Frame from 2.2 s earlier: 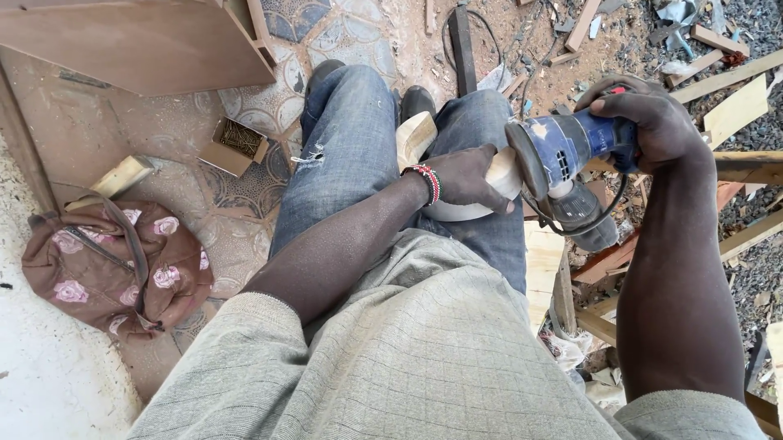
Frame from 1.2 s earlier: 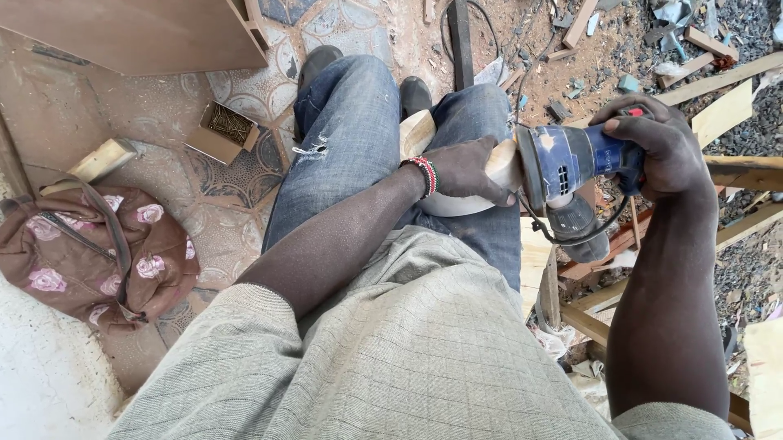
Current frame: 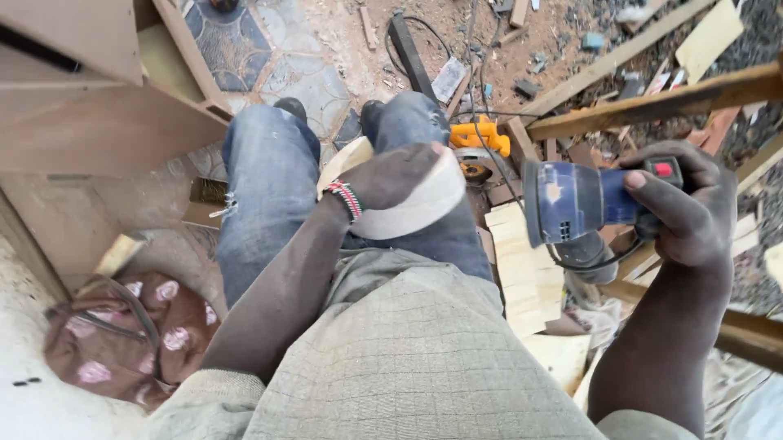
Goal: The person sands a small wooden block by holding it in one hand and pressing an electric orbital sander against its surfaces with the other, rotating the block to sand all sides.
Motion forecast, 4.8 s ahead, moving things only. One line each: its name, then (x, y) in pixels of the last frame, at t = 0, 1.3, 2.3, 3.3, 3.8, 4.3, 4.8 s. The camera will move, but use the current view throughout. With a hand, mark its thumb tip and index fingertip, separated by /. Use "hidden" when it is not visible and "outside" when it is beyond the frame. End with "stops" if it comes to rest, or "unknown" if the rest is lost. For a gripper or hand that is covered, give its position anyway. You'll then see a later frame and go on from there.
curved wooden block: (416, 208) (429, 215) (431, 216) (432, 218) (434, 214) (431, 206) (427, 206)
blue orbital sander: (590, 202) (523, 205) (523, 196) (528, 205) (523, 202) (531, 227) (527, 221)
left hand: (433, 152)/(436, 153) (419, 183)/(410, 207) (419, 184)/(406, 211) (420, 185)/(410, 209) (420, 183)/(409, 208) (413, 168)/(403, 199) (410, 168)/(404, 196)
right hand: (638, 183)/(636, 161) (551, 182)/(553, 174) (544, 167)/(546, 160) (553, 180)/(554, 171) (550, 177)/(550, 167) (560, 212)/(558, 203) (554, 209)/(555, 192)

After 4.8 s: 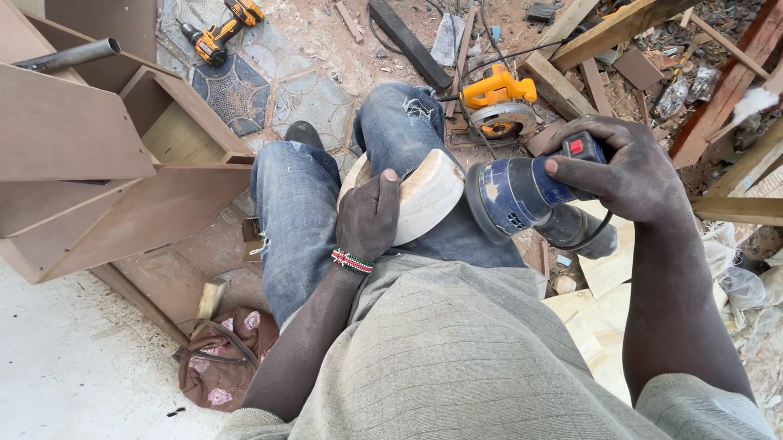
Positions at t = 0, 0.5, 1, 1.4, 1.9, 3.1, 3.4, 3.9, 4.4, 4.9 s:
blue orbital sander: (526, 192) (525, 191) (525, 192) (524, 192) (524, 191) (524, 190) (523, 191) (523, 195) (499, 179) (494, 173)
left hand: (388, 175)/(397, 200) (389, 175)/(399, 199) (389, 176)/(399, 200) (388, 176)/(400, 197) (388, 176)/(401, 195) (390, 176)/(402, 197) (390, 176)/(401, 197) (389, 176)/(401, 200) (383, 173)/(395, 192) (386, 171)/(396, 183)
right hand: (551, 173)/(552, 151) (550, 172)/(554, 153) (549, 173)/(553, 154) (549, 174)/(552, 153) (548, 173)/(549, 153) (551, 168)/(548, 153) (551, 169)/(550, 153) (552, 175)/(550, 156) (532, 151)/(530, 141) (528, 136)/(526, 123)

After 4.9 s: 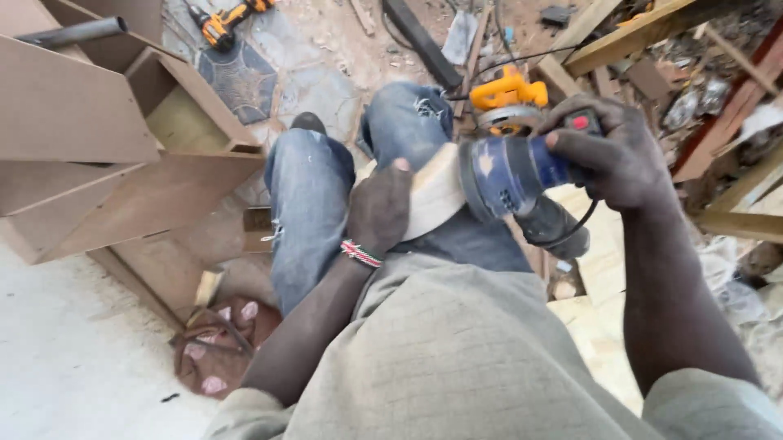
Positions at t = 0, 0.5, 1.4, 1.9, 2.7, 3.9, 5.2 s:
blue orbital sander: (516, 171) (507, 139) (502, 139) (491, 130) (481, 127) (492, 119) (484, 108)
right hand: (555, 135)/(553, 121) (540, 106)/(543, 97) (531, 100)/(536, 91) (523, 89)/(527, 76) (514, 86)/(516, 76) (527, 87)/(528, 74) (512, 70)/(519, 53)

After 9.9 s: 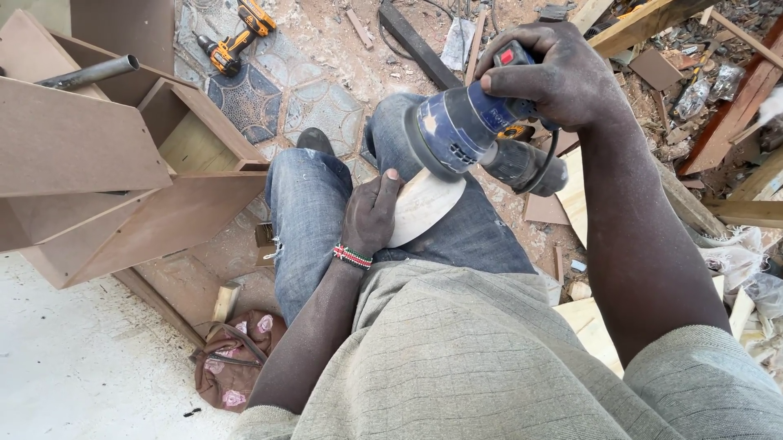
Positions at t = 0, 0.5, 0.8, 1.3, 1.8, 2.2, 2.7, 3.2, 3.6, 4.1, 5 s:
curved wooden block: (420, 208) (418, 208) (419, 208) (415, 210) (412, 211) (405, 217) (415, 207) (412, 210) (411, 204) (420, 191) (398, 223)
blue orbital sander: (462, 122) (461, 121) (463, 123) (479, 139) (474, 149) (471, 173) (493, 159) (476, 156) (488, 166) (563, 222) (588, 206)
left hand: (392, 172)/(402, 195) (391, 174)/(402, 197) (392, 175)/(403, 195) (388, 173)/(401, 195) (388, 172)/(400, 195) (388, 171)/(400, 197) (390, 172)/(400, 196) (388, 171)/(400, 195) (388, 170)/(397, 199) (454, 176)/(416, 144) (432, 214)/(408, 204)
right hand: (483, 86)/(484, 71) (482, 88)/(484, 70) (479, 91)/(480, 74) (497, 107)/(491, 93) (495, 117)/(494, 104) (491, 151)/(493, 129) (515, 124)/(504, 117) (501, 123)/(495, 112) (511, 138)/(511, 126) (575, 196)/(586, 200) (583, 211)/(610, 205)

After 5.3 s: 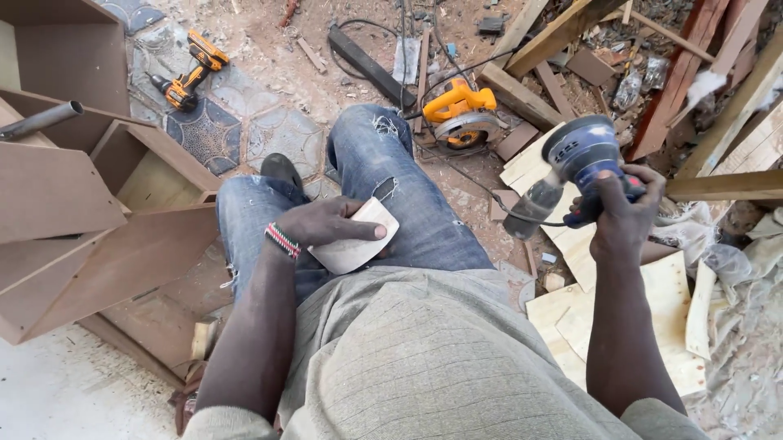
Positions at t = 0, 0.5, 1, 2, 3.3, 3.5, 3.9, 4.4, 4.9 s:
curved wooden block: (355, 244) (310, 211) (333, 211) (365, 208) (315, 221) (315, 221) (312, 218) (360, 203) (366, 210)
blue orbital sander: (590, 161) (591, 140) (612, 129) (432, 204) (359, 196) (365, 189) (363, 170) (392, 229) (406, 219)
left hand: (378, 230)/(380, 224) (315, 203)/(322, 196) (347, 232)/(343, 185) (355, 188)/(324, 164) (376, 187)/(342, 166) (364, 188)/(365, 180) (373, 187)/(358, 170) (343, 183)/(354, 173) (356, 185)/(349, 169)
right hand: (601, 179)/(631, 168) (629, 138)/(651, 126) (662, 121)/(644, 113) (455, 214)/(446, 142) (377, 182)/(361, 127) (373, 163)/(377, 119) (361, 132)/(371, 93) (415, 236)/(429, 201) (438, 224)/(445, 184)

